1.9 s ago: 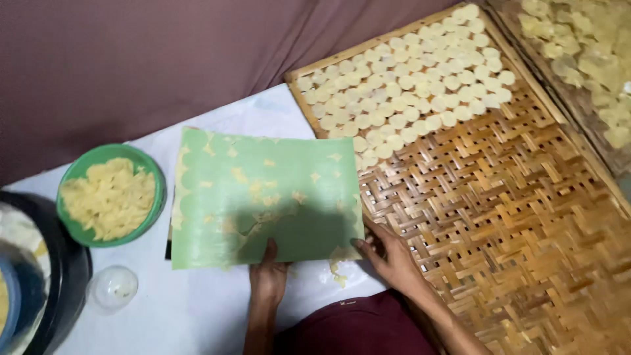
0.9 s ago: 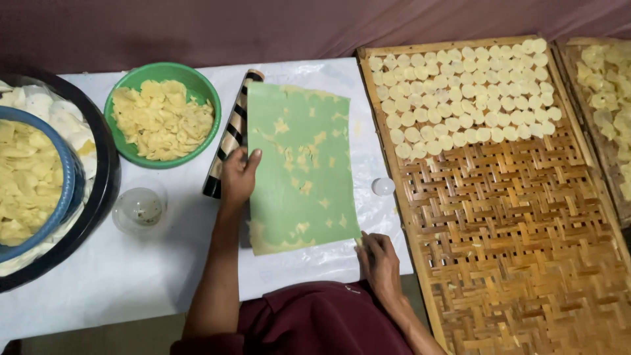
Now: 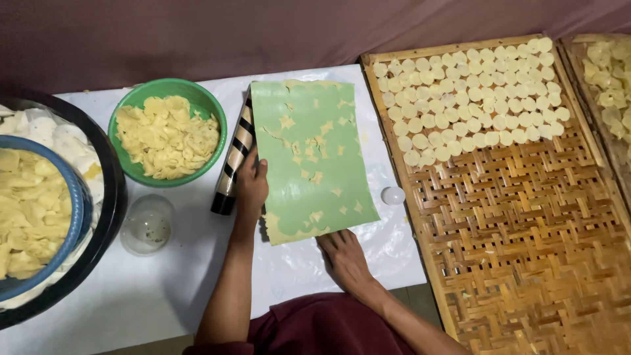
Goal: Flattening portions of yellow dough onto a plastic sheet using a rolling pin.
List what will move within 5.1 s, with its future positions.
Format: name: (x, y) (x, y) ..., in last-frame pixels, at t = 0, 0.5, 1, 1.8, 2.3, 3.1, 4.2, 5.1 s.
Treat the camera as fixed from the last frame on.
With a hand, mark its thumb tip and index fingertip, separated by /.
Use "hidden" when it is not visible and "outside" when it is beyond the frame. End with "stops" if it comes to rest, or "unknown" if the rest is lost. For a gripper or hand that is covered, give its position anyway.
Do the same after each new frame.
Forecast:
green plastic sheet: (311, 160) (321, 174) (327, 172) (330, 168) (330, 168) (330, 168) (316, 190) (319, 188)
portion of yellow dough scraps: (311, 153) (318, 166) (324, 170) (325, 170) (325, 170) (331, 186) (314, 201) (314, 203)
left hand: (266, 160)/(259, 148) (283, 206)/(265, 186) (301, 253)/(292, 235) (309, 249)/(308, 241) (318, 241)/(320, 236) (304, 232)/(280, 220) (298, 247)/(288, 240) (301, 242)/(296, 240)
right hand: (320, 247)/(317, 239) (337, 208)/(328, 196) (361, 233)/(374, 218) (313, 246)/(309, 238) (320, 237)/(318, 235) (342, 207)/(340, 204) (369, 129)/(363, 139) (307, 180)/(298, 169)

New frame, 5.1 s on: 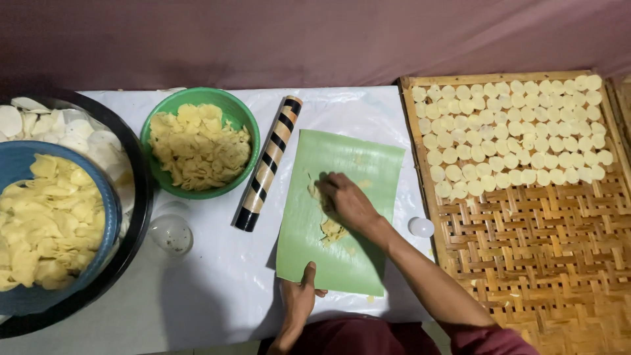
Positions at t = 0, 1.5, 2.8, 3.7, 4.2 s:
black-striped rolling pin: (268, 163) (268, 163) (268, 163) (271, 168) (280, 191)
portion of yellow dough scraps: (330, 225) (353, 216) (344, 221) (339, 221) (335, 215)
left hand: (313, 264)/(307, 260) (323, 259)/(308, 247) (307, 264)/(303, 278) (265, 214)/(250, 194) (277, 240)/(260, 220)
right hand: (326, 200)/(318, 188) (364, 210)/(373, 190) (359, 247)/(364, 234) (328, 233)/(348, 216) (326, 221)/(342, 207)

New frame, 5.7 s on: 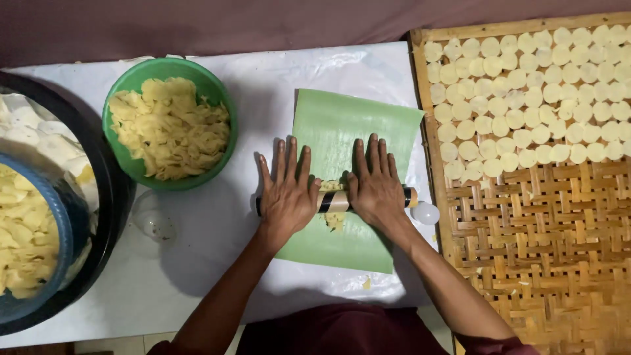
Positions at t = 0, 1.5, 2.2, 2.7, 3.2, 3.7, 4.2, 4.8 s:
black-striped rolling pin: (336, 201) (334, 199) (334, 208) (328, 227) (340, 211) (334, 226) (334, 232) (333, 198)
left hand: (319, 177)/(308, 147) (314, 210)/(318, 188) (310, 198)/(302, 169) (314, 238)/(304, 212) (330, 174)/(304, 137) (321, 221)/(306, 193) (327, 227)/(308, 195) (307, 221)/(303, 194)
right hand: (350, 174)/(359, 141) (372, 183)/(382, 174) (367, 193)/(377, 165) (362, 236)/(373, 208) (360, 175)/(387, 142) (360, 218)/(377, 189) (362, 223)/(377, 193) (331, 250)/(336, 245)

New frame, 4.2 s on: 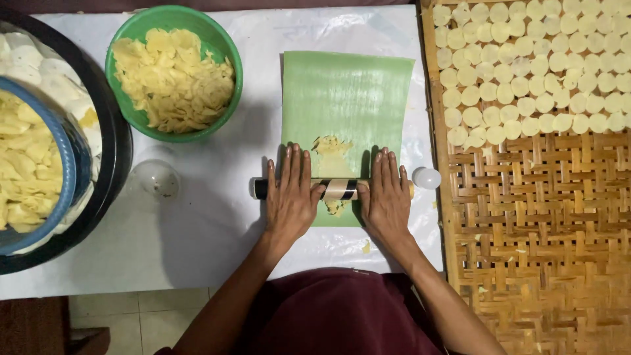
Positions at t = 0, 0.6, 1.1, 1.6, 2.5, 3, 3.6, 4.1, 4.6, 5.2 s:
black-striped rolling pin: (332, 188) (333, 150) (340, 184) (336, 168) (337, 160) (336, 179) (342, 190) (341, 200) (346, 188) (345, 201)
left hand: (325, 185)/(308, 153) (305, 178)/(302, 150) (317, 199)/(322, 175) (322, 154)/(314, 125) (315, 124)/(290, 89) (316, 174)/(305, 143) (314, 177)/(302, 148) (313, 219)/(307, 195) (331, 156)/(309, 119) (314, 211)/(318, 186)
right hand: (359, 183)/(376, 154) (328, 206)/(333, 203) (372, 199)/(364, 187) (353, 144)/(363, 114) (348, 137)/(369, 103) (359, 170)/(365, 154) (367, 179)/(378, 153) (365, 216)/(374, 195) (360, 160)/(376, 140) (357, 216)/(365, 197)

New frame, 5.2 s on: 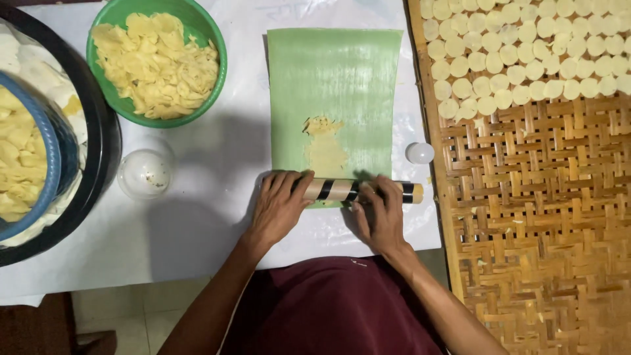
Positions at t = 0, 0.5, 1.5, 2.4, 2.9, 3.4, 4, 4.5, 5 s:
black-striped rolling pin: (341, 189) (348, 156) (340, 155) (327, 156) (343, 188) (340, 170) (342, 182) (343, 184) (344, 206)
small white round cutter cap: (420, 153) (420, 153) (420, 153) (429, 138) (423, 128) stops
portion of yellow dough scraps: (325, 154) (335, 173) (335, 156) stops
left hand: (311, 201)/(314, 175) (311, 193)/(301, 165) (313, 143)/(307, 120) (302, 178)/(287, 158) (331, 180)/(311, 156) (322, 148)/(303, 118) (328, 175)/(308, 145) (333, 166)/(312, 134) (327, 221)/(319, 195)
right hand: (354, 204)/(361, 184) (336, 211)/(334, 208) (357, 129)/(365, 102) (423, 147)/(435, 130) (364, 163)/(372, 132) (362, 150)/(376, 119) (366, 172)/(380, 142) (367, 162)/(382, 135) (368, 217)/(378, 193)

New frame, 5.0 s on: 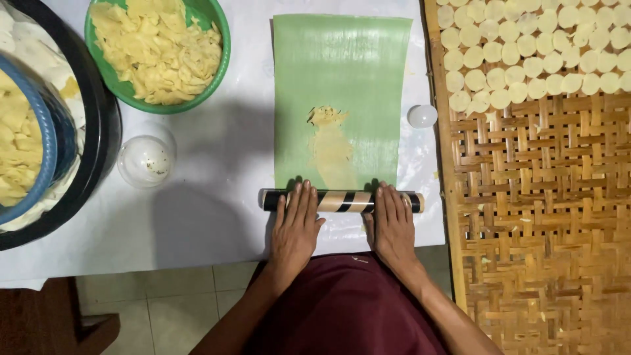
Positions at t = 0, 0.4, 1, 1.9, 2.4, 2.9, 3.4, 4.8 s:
black-striped rolling pin: (342, 201) (344, 198) (332, 131) (335, 195) (285, 206) (321, 142) (318, 125) (315, 124)
portion of yellow dough scraps: (331, 148) (331, 148) (331, 148) (336, 156) (340, 141) (334, 171) stops
left hand: (325, 216)/(317, 189) (316, 209)/(315, 186) (313, 100)/(286, 64) (321, 211)/(309, 189) (267, 234)/(254, 215) (311, 158)/(306, 134) (298, 122)/(282, 100) (322, 142)/(297, 131)
right hand: (367, 213)/(378, 188) (373, 212)/(375, 186) (354, 105)/(366, 71) (338, 138)/(335, 119) (339, 116)/(333, 105) (353, 121)/(361, 106) (343, 91)/(340, 60) (308, 71)/(313, 48)

